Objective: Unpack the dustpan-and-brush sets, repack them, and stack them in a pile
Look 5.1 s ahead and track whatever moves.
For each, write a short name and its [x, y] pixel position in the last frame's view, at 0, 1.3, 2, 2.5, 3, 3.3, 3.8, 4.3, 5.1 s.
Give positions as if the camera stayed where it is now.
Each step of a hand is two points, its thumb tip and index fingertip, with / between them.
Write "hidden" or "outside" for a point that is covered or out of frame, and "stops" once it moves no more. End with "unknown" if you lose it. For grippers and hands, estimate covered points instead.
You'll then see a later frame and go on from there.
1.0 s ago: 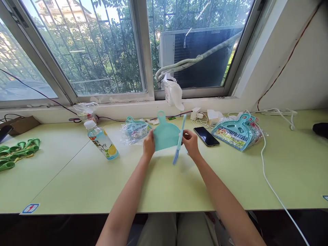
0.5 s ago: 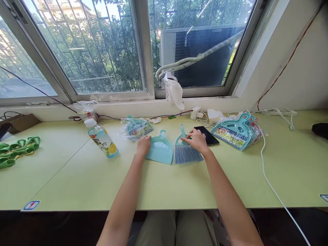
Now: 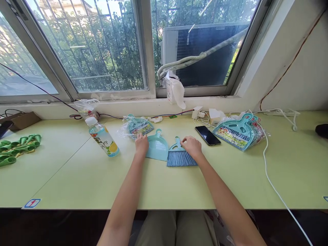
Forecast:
teal hand brush with blue bristles: [180, 154] [183, 153] [182, 152] [183, 152] [183, 152] [183, 152] [183, 152] [183, 152] [180, 147]
left hand: [144, 140]/[146, 139] [156, 140]/[152, 141] [153, 139]/[151, 140] [151, 134]/[148, 137] [139, 132]/[142, 135] [141, 132]/[144, 134] [141, 132]/[144, 135] [156, 133]/[155, 129] [146, 136]/[148, 133]
right hand: [182, 141]/[183, 143] [181, 146]/[179, 144] [185, 141]/[180, 141] [186, 136]/[185, 137] [196, 133]/[194, 134] [195, 134]/[193, 135] [193, 135]/[193, 137] [186, 139]/[187, 139] [182, 136]/[180, 133]

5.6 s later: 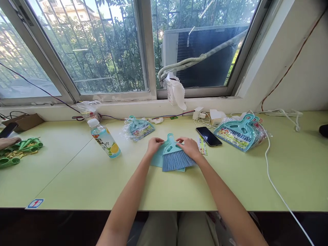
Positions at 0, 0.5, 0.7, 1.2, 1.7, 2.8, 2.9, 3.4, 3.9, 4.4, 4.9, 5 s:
teal dustpan: [163, 154] [174, 154] [175, 154] [176, 155] [174, 155] [165, 138] [164, 137] [164, 136] [167, 137] [170, 137] stops
teal hand brush with blue bristles: [174, 154] [174, 152] [175, 152] [175, 153] [174, 153] [165, 138] [164, 137] [164, 136] [166, 136] [169, 135] stops
colorful label card: [202, 146] [202, 146] [202, 146] [202, 146] [202, 146] [185, 143] [187, 143] [189, 147] [177, 139] [174, 143] stops
left hand: [164, 143]/[165, 142] [168, 141]/[166, 135] [170, 140]/[170, 140] [173, 144]/[171, 140] [173, 143]/[173, 147] [161, 136]/[159, 134] [160, 135]/[158, 133] [160, 135]/[157, 133] [164, 136]/[162, 135] [168, 140]/[163, 134] stops
right hand: [177, 144]/[176, 142] [179, 140]/[180, 143] [179, 139]/[180, 142] [176, 142]/[176, 140] [174, 143]/[175, 141] [187, 144]/[182, 138] [188, 144]/[186, 138] [188, 147]/[188, 144] [180, 137]/[181, 140] [177, 141]/[177, 144] stops

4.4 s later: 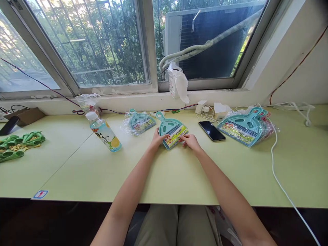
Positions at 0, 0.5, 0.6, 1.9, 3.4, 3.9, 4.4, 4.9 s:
colorful label card: [175, 137] [175, 136] [175, 136] [175, 133] [177, 134] [176, 133] [178, 131] [179, 130]
clear plastic bag: [135, 124] [135, 124] [135, 124] [135, 124] [141, 121] [153, 119] [159, 117] [162, 117]
left hand: [170, 134]/[164, 128] [170, 135]/[163, 127] [170, 135]/[163, 127] [168, 133]/[164, 126] [147, 130]/[153, 123] [151, 130]/[158, 124] [156, 130]/[163, 124] [153, 125]/[146, 118]
right hand: [178, 136]/[179, 138] [179, 135]/[180, 140] [180, 135]/[180, 140] [177, 134]/[178, 132] [179, 135]/[180, 133] [178, 134]/[179, 131] [180, 132]/[182, 130] [181, 131]/[181, 129]

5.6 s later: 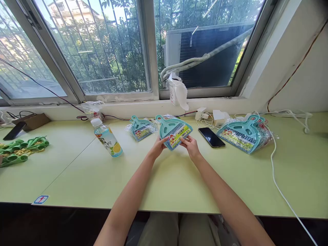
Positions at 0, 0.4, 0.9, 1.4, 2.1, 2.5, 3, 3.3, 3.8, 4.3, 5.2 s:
teal dustpan: [174, 131] [176, 131] [173, 136] [172, 138] [174, 137] [174, 136] [168, 142] [167, 142] [170, 138] [176, 132] [180, 129]
teal hand brush with blue bristles: [173, 129] [175, 129] [172, 133] [171, 136] [173, 135] [173, 134] [166, 138] [165, 138] [169, 135] [175, 130] [179, 127]
colorful label card: [179, 135] [181, 134] [177, 139] [176, 141] [178, 140] [180, 136] [174, 140] [174, 140] [176, 137] [181, 134] [183, 134]
clear plastic bag: [168, 127] [171, 126] [166, 131] [165, 133] [166, 133] [167, 134] [160, 140] [160, 139] [165, 135] [173, 131] [179, 129]
left hand: [169, 137]/[170, 132] [160, 132]/[153, 126] [171, 140]/[172, 136] [167, 141]/[168, 141] [168, 142]/[173, 136] [176, 145]/[181, 143] [171, 140]/[174, 132] [169, 141]/[172, 132] [172, 141]/[176, 134] [175, 141]/[178, 135] [166, 133]/[171, 132]
right hand: [180, 138]/[181, 135] [181, 137]/[183, 135] [178, 140]/[179, 137] [176, 142]/[177, 139] [178, 140]/[180, 138] [178, 140]/[180, 138] [173, 144]/[173, 140] [172, 145]/[172, 141] [175, 142]/[176, 139] [180, 138]/[181, 136] [184, 136]/[186, 134]

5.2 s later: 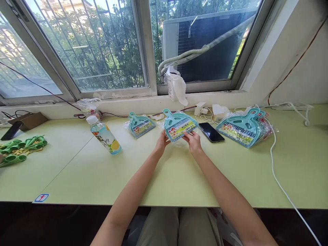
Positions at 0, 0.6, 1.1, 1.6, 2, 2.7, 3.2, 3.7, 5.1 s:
teal dustpan: [179, 125] [178, 125] [177, 127] [169, 127] [170, 132] [175, 130] [174, 129] [174, 129] [172, 127]
teal hand brush with blue bristles: [178, 123] [177, 123] [176, 125] [168, 125] [170, 130] [174, 128] [173, 127] [174, 127] [172, 125]
colorful label card: [182, 130] [181, 130] [180, 131] [171, 131] [172, 134] [177, 134] [176, 133] [175, 134] [172, 133]
clear plastic bag: [178, 125] [177, 125] [177, 127] [169, 127] [170, 132] [175, 130] [174, 129] [174, 129] [172, 127]
left hand: [165, 129]/[169, 128] [174, 134]/[174, 133] [175, 138]/[174, 133] [164, 135]/[164, 133] [164, 138]/[165, 138] [170, 143]/[171, 141] [171, 142]/[172, 138] [170, 143]/[170, 138] [161, 131]/[160, 128]
right hand: [183, 131]/[185, 130] [183, 131]/[184, 130] [181, 133]/[183, 132] [191, 134]/[187, 125] [187, 130]/[185, 130] [190, 128]/[187, 127] [191, 129]/[188, 124] [188, 131]/[187, 126] [179, 134]/[185, 126]

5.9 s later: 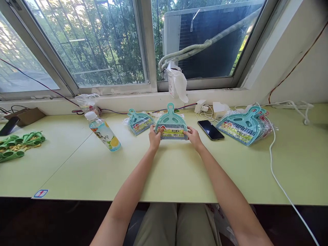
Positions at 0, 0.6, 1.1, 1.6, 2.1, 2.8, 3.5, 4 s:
teal dustpan: [171, 125] [171, 126] [173, 126] [175, 125] [190, 117] [242, 123] stops
teal hand brush with blue bristles: [171, 123] [171, 124] [173, 124] [175, 123] [190, 115] [244, 121] stops
colorful label card: [171, 132] [171, 133] [173, 133] [174, 132] [189, 124] [238, 130] stops
clear plastic bag: [171, 126] [171, 126] [173, 127] [175, 125] [190, 118] [242, 124] stops
left hand: [164, 128]/[159, 128] [162, 128]/[159, 129] [164, 132]/[164, 129] [165, 130]/[164, 126] [161, 127]/[161, 124] [165, 130]/[168, 132] [166, 132]/[169, 135] [166, 132]/[169, 135]
right hand: [182, 130]/[183, 128] [182, 131]/[183, 128] [185, 131]/[186, 126] [183, 132]/[186, 126] [197, 124]/[202, 122] [246, 134]/[258, 134] [243, 135]/[263, 134] [241, 136]/[264, 136]

